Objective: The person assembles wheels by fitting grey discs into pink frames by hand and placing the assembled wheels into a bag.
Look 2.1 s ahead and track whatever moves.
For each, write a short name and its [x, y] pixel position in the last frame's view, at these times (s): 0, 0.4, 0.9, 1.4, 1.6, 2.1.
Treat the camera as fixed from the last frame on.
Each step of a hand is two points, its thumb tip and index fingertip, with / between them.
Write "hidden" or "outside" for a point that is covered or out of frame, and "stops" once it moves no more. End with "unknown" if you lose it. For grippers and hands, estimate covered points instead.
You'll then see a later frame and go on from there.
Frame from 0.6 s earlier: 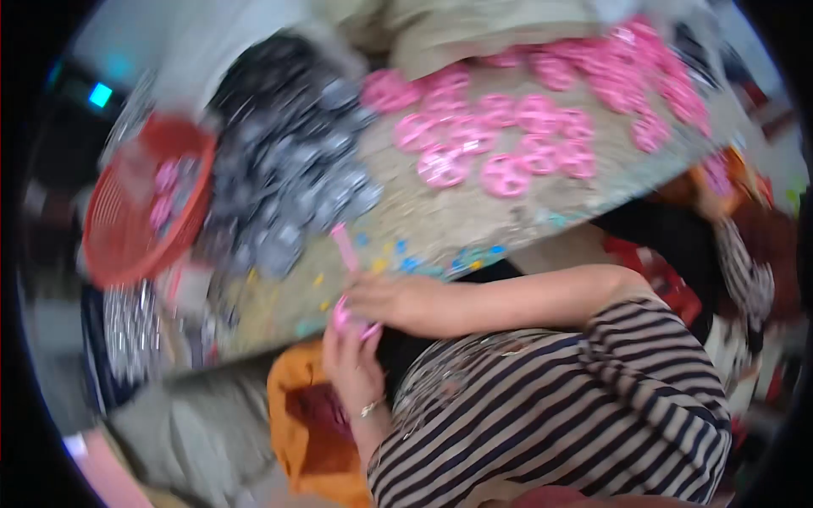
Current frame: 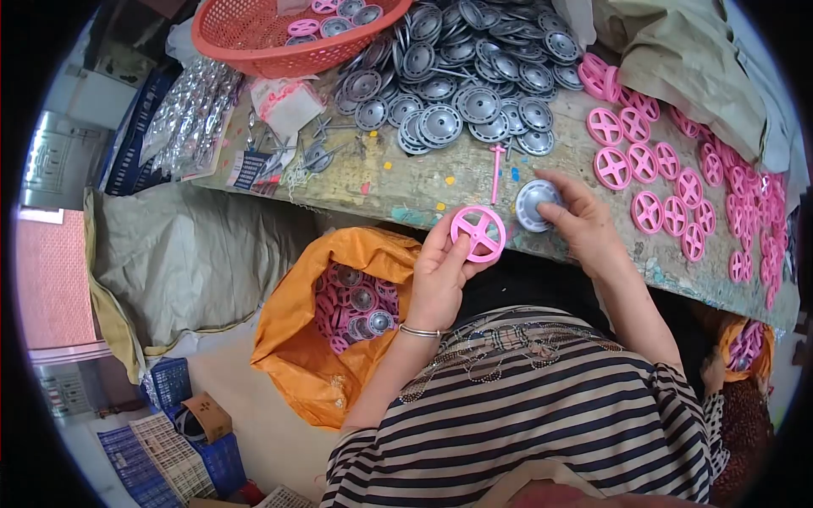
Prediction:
pink wheel frame: [478, 234] [497, 231] [503, 235] [372, 286] hidden hidden
grey disc: [539, 204] [503, 226] [504, 242] [373, 288] hidden hidden
pink wheel frame: [612, 168] [612, 168] [612, 168] [612, 168] [612, 158] [473, 220]
left hand: [466, 237]/[464, 208] [491, 249]/[494, 213] [489, 246]/[487, 219] [355, 278]/[358, 265] [350, 287]/[342, 275] [456, 217]/[470, 203]
right hand: [537, 211]/[531, 177] [511, 229]/[501, 196] [510, 231]/[497, 217] [596, 183]/[612, 150] [608, 167]/[615, 151] [528, 169]/[527, 151]

